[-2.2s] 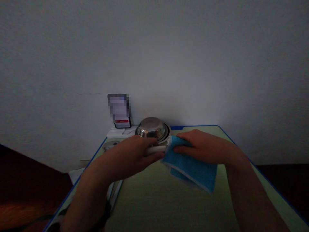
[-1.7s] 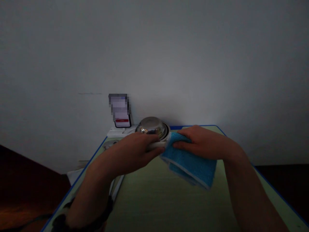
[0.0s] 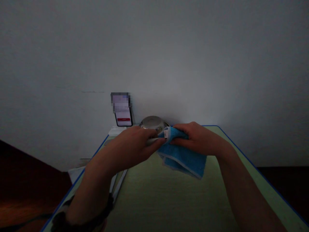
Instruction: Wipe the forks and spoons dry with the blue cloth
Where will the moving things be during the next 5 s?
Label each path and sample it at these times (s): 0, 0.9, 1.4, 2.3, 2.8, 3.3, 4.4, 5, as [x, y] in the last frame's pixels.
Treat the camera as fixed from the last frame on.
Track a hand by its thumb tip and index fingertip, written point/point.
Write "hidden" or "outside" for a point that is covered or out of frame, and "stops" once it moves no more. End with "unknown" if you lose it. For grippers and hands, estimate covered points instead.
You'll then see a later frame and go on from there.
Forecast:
blue cloth: [183, 155] [184, 155] [187, 157] [186, 156] [186, 145] [186, 142] hidden [178, 149]
white-handled fork: [157, 140] [157, 140] [157, 141] [178, 156] [181, 166] [176, 152] [174, 165] [177, 166]
left hand: [166, 141]/[159, 143] [166, 141]/[159, 144] [166, 143]/[161, 147] [182, 157]/[179, 164] [182, 166]/[181, 176] [174, 158]/[176, 166] [180, 166]/[179, 175] [183, 171]/[181, 177]
right hand: [172, 141]/[170, 139] [172, 142]/[171, 141] [176, 145]/[172, 144] [187, 147]/[185, 147] [191, 142]/[187, 143] [194, 138]/[185, 138] unknown

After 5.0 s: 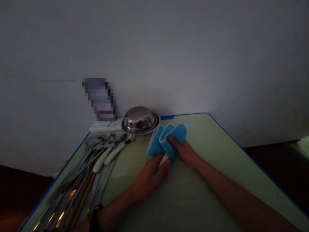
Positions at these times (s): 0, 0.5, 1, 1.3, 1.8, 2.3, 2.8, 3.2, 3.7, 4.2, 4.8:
blue cloth: [167, 140] [169, 138] [175, 131] [168, 135] [183, 127] [181, 128] [180, 129] [170, 134] stops
white-handled fork: [165, 157] [167, 156] [170, 146] [168, 154] [175, 138] [174, 142] [173, 146] [168, 149] [169, 152] [171, 157] [169, 153]
left hand: [171, 161]/[170, 167] [172, 161]/[172, 165] [165, 155]/[167, 163] [171, 162]/[169, 169] [159, 164]/[156, 157] [152, 162]/[149, 157] [168, 161]/[167, 152] [166, 158]/[170, 159] [166, 166]/[171, 170] [173, 178]/[170, 185] [172, 169]/[170, 176]
right hand: [171, 138]/[166, 135] [178, 130]/[170, 132] [178, 130]/[175, 129] [172, 136]/[167, 136] [186, 127]/[181, 128] unknown

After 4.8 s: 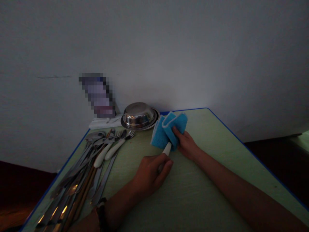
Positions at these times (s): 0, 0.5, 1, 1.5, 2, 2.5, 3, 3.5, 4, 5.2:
blue cloth: [168, 130] [175, 125] [172, 125] [178, 122] [175, 123] [180, 123] [179, 123] [178, 123] [176, 123] [178, 121]
white-handled fork: [168, 148] [177, 147] [171, 142] [174, 141] [175, 145] [177, 142] [178, 142] [178, 143] [175, 146] [160, 139]
left hand: [170, 163]/[169, 170] [172, 170]/[184, 162] [171, 161]/[174, 159] [155, 155]/[152, 142] [158, 156]/[150, 146] [163, 159]/[162, 144] [166, 157]/[171, 154] [163, 152]/[157, 155] [163, 158]/[167, 148] [157, 147]/[160, 145]
right hand: [173, 128]/[168, 130] [179, 123]/[175, 126] [177, 124]/[174, 128] [181, 124]/[179, 124] [178, 125]/[176, 125] [183, 124]/[181, 125] [183, 125]/[180, 126] [182, 125]/[179, 127] [179, 125]/[177, 125] [181, 130]/[180, 123]

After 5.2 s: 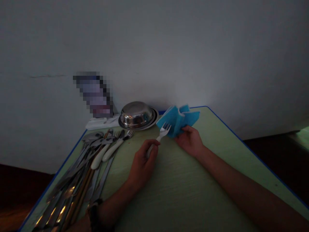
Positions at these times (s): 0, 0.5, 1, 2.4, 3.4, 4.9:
blue cloth: [178, 120] [166, 129] [173, 129] [169, 129] [172, 132] [179, 130]
white-handled fork: [159, 139] [162, 149] [166, 150] [163, 150] [167, 149] [165, 142]
left hand: [156, 147]/[159, 145] [165, 158]/[168, 154] [169, 162]/[173, 160] [166, 157]/[169, 158] [171, 162]/[174, 163] [167, 158]/[170, 158]
right hand: [181, 129]/[179, 122] [167, 139]/[163, 132] [174, 127]/[168, 127] [171, 141]/[170, 133] [179, 122]/[170, 130] [187, 121]/[177, 121]

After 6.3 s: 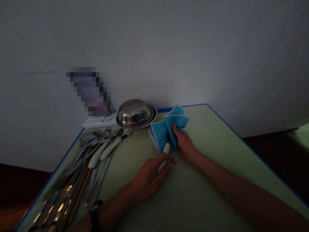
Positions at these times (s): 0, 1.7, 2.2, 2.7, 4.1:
blue cloth: [168, 130] [170, 130] [169, 134] [168, 139] [170, 135]
white-handled fork: [166, 150] [162, 141] [163, 142] [166, 150] [166, 145]
left hand: [171, 164]/[174, 166] [165, 156]/[169, 159] [167, 158]/[171, 161] [171, 167]/[174, 168] [169, 163]/[174, 166]
right hand: [173, 124]/[173, 135] [176, 125]/[170, 124] unknown

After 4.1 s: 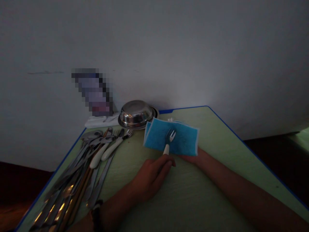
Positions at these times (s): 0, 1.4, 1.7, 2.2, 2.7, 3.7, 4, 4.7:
blue cloth: [172, 137] [170, 135] [170, 135] [170, 135] [159, 138] [160, 130] [157, 126] [160, 123]
white-handled fork: [168, 146] [166, 146] [164, 146] [161, 142] [164, 148] [164, 148] [162, 144] [162, 138]
left hand: [171, 165]/[175, 167] [169, 165]/[174, 165] [166, 165]/[172, 167] [162, 159]/[167, 161] [171, 165]/[173, 165] [170, 161]/[174, 163] [167, 156]/[171, 154] [158, 152]/[163, 147]
right hand: [177, 127]/[171, 129] [178, 127]/[170, 128] [179, 127]/[173, 127] [179, 128]/[172, 126] [169, 138]/[169, 139] [168, 125]/[165, 133] [164, 122]/[158, 125] [171, 118]/[160, 120]

